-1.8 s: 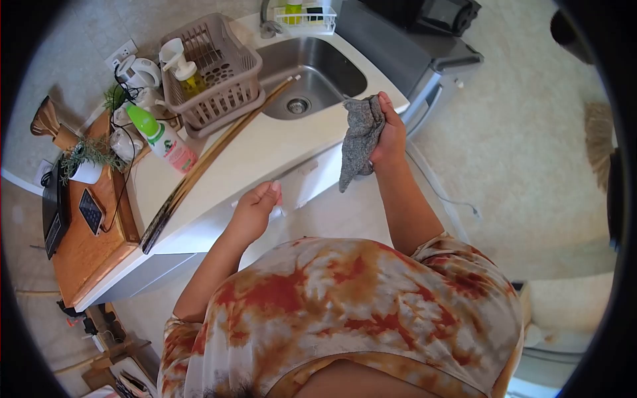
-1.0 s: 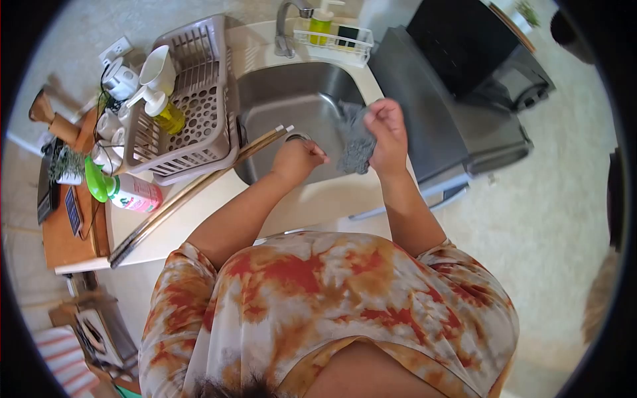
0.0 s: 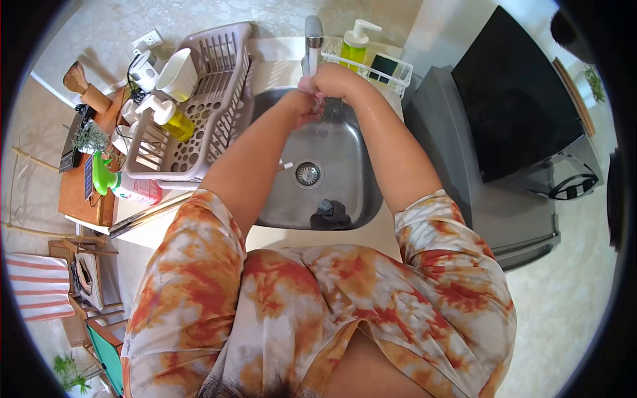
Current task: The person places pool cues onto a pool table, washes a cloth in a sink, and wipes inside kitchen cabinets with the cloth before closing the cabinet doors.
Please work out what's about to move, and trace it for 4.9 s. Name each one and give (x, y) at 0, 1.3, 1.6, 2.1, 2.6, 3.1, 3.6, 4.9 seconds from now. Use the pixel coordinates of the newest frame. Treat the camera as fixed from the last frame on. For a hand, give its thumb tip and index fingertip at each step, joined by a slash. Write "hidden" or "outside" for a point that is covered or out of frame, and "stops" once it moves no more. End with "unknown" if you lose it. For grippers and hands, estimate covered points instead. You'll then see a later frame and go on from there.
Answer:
pair of wooden pool cues: (174, 202) (174, 202) (174, 202) (174, 202) (174, 202) (174, 202) (166, 218) (69, 340)
left hand: (322, 100)/(324, 96) (313, 154)/(323, 169) (262, 136)/(316, 151) (247, 155)/(297, 159) (231, 269)/(237, 258) (186, 313)/(189, 304) (171, 343)/(173, 334) (65, 347)/(66, 345)
right hand: (310, 86)/(309, 89) (338, 173)/(333, 165) (338, 172)/(329, 173) (325, 182)/(328, 178) (346, 173)/(338, 160) (334, 157)/(344, 136) (255, 198)/(265, 190) (76, 337)/(79, 338)

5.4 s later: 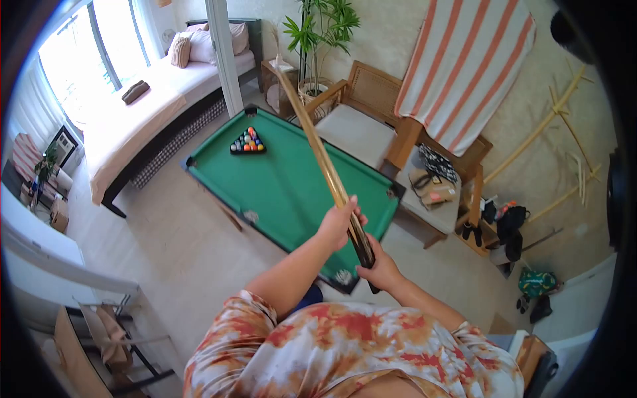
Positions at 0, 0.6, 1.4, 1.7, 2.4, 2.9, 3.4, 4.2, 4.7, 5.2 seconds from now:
pair of wooden pool cues: (326, 167) (299, 165) (293, 166) (295, 169) (304, 181) stops
triangle rack of pool balls: (249, 143) (253, 139) (264, 168) (266, 171) stops
left hand: (354, 195)/(356, 203) (253, 153)/(242, 127) (264, 180)/(251, 153) (266, 184)/(253, 156) (269, 189)/(262, 157) (347, 304)/(360, 300) outside unknown
right hand: (358, 266)/(368, 230) (332, 221)/(334, 201) (328, 222)/(328, 201) (330, 225)/(330, 201) (346, 240)/(354, 223) (368, 381)/(376, 374) outside unknown

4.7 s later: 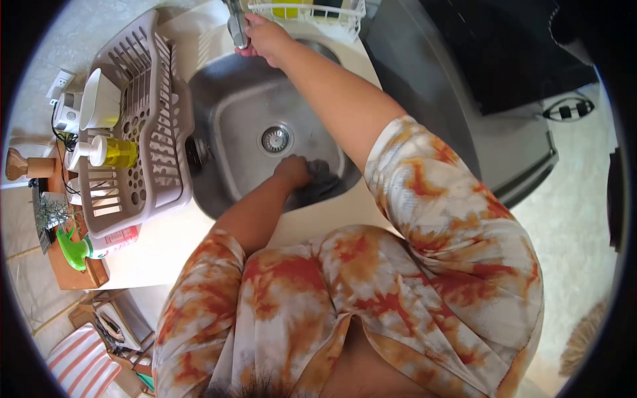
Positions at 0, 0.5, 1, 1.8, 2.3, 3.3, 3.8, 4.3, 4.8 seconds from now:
grey cloth: (320, 176) (267, 84) (258, 107) (247, 103) (235, 113) (269, 107) (248, 92) (258, 104) (274, 114)
left hand: (314, 176)/(300, 162) (267, 78)/(264, 73) (254, 96)/(253, 102) (223, 62)/(218, 60) (216, 69)/(212, 66) (275, 123)/(268, 127) (217, 72)/(225, 78) (279, 118)/(271, 114) (260, 96)/(268, 100)
right hand: (243, 27)/(243, 14) (236, 44)/(231, 40) (246, 80)/(237, 84) (242, 84)/(244, 76) (267, 103)/(265, 97) (259, 48)/(255, 51) (253, 104)/(254, 95) (243, 106)/(249, 101) (269, 88)/(273, 83)

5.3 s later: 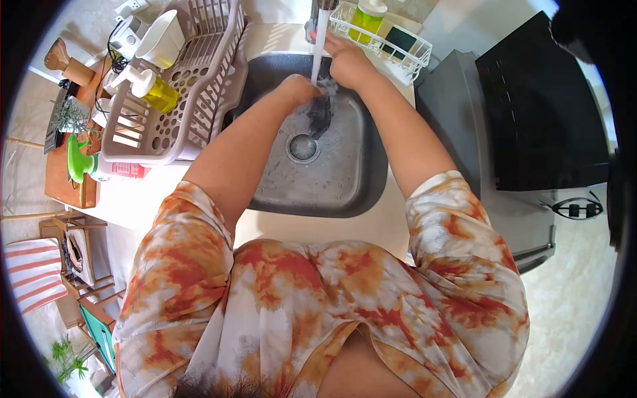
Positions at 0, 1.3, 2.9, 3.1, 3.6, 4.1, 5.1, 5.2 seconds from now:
grey cloth: (320, 111) (312, 153) (280, 191) (292, 175) (212, 220) (123, 277) (119, 216) (122, 214)
left hand: (324, 93)/(316, 93) (307, 139)/(317, 149) (276, 195)/(263, 178) (281, 202)/(274, 191) (261, 268)/(263, 245) (120, 279)/(119, 255) (116, 226)/(119, 211) (120, 222)/(121, 206)
right hand: (329, 57)/(313, 34) (317, 135)/(308, 125) (321, 150)/(318, 135) (326, 190)/(322, 178) (299, 150)/(300, 138) (269, 172)/(290, 147) (80, 225)/(75, 224) (85, 222)/(82, 221)

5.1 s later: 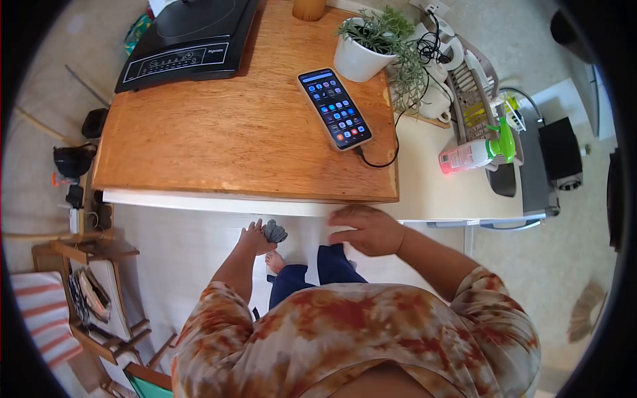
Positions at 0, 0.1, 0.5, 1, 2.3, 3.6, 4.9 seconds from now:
grey cloth: (274, 232) (273, 229) (271, 228) (269, 228) (283, 275) (254, 216) (251, 226)
grey kitchen drawer: hidden hidden hidden hidden (246, 256) (237, 267) (237, 267)
left hand: (276, 245)/(264, 224) (274, 240)/(263, 217) (267, 228)/(264, 216) (266, 221)/(260, 210) (280, 282)/(269, 270) (242, 252)/(242, 248) (246, 253)/(245, 250)
right hand: (352, 236)/(337, 238) (350, 231)/(335, 232) (354, 237)/(337, 233) (352, 235)/(340, 234) (340, 254)/(328, 261) (257, 222)/(257, 214) (251, 229)/(249, 223)

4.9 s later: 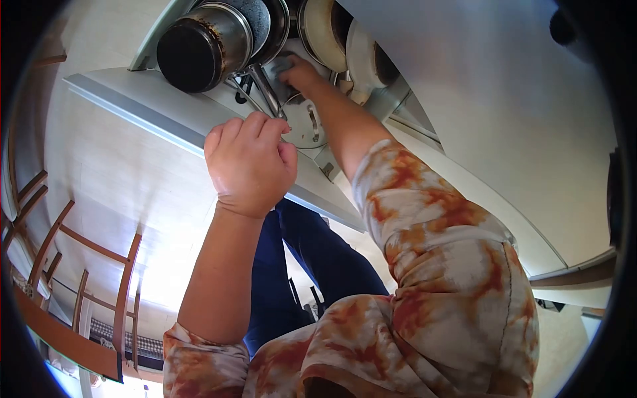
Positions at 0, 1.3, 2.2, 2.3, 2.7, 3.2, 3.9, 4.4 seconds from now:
grey cloth: (280, 70) (388, 232) (392, 217) (398, 206) (357, 152) (293, 130) (315, 146) (351, 145)
glass pot lid: (304, 123) (317, 121) (257, 10) (261, 10) (269, 31) hidden hidden hidden
left hand: (278, 137)/(284, 129) (318, 116)/(315, 125) outside outside outside (231, 103)/(252, 87) (232, 100)/(248, 88) (236, 102)/(243, 93)
right hand: (278, 76)/(278, 63) (398, 235)/(392, 208) (406, 225)/(395, 194) (413, 216)/(402, 181) (360, 156)/(355, 135) (294, 144)/(289, 123) (316, 157)/(314, 151) (354, 136)/(338, 136)

